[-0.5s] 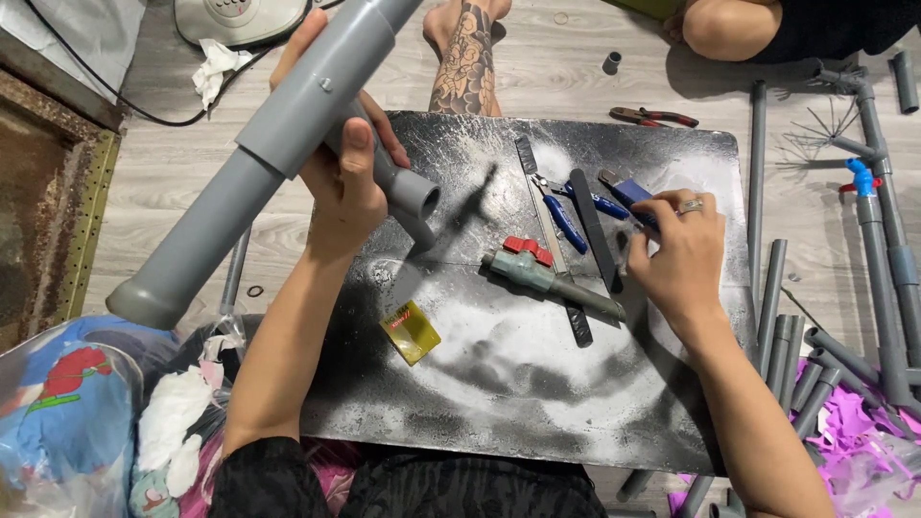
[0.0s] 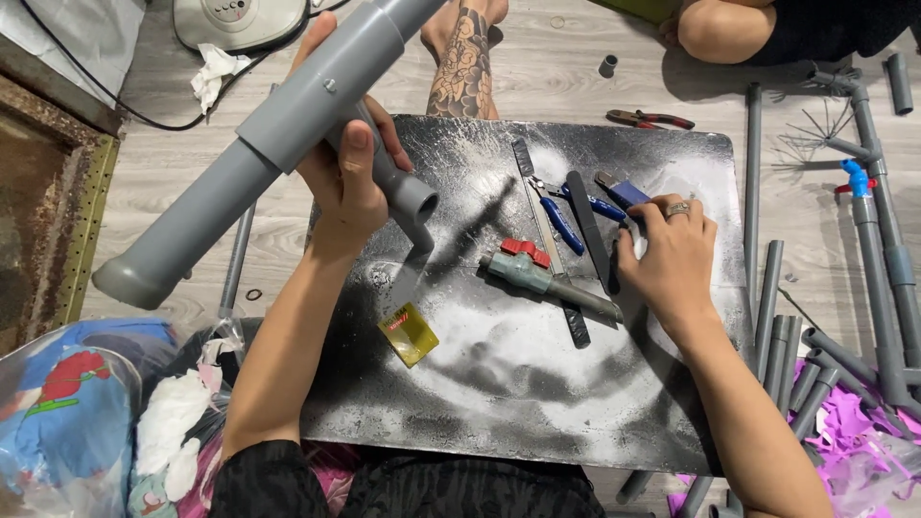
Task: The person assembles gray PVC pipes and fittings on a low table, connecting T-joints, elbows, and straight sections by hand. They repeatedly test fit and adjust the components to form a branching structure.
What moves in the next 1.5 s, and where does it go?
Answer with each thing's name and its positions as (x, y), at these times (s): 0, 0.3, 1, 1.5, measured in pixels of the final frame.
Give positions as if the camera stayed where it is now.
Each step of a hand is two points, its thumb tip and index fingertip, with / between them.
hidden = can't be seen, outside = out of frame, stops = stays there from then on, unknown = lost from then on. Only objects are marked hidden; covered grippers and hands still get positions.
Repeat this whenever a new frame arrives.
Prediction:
gray PVC pipe assembly with T-joint: (304, 109) (299, 99) (324, 110) (330, 113)
left hand: (361, 122)/(319, 27) (360, 120)/(312, 22) (377, 143)/(401, 116) (375, 146)/(417, 154)

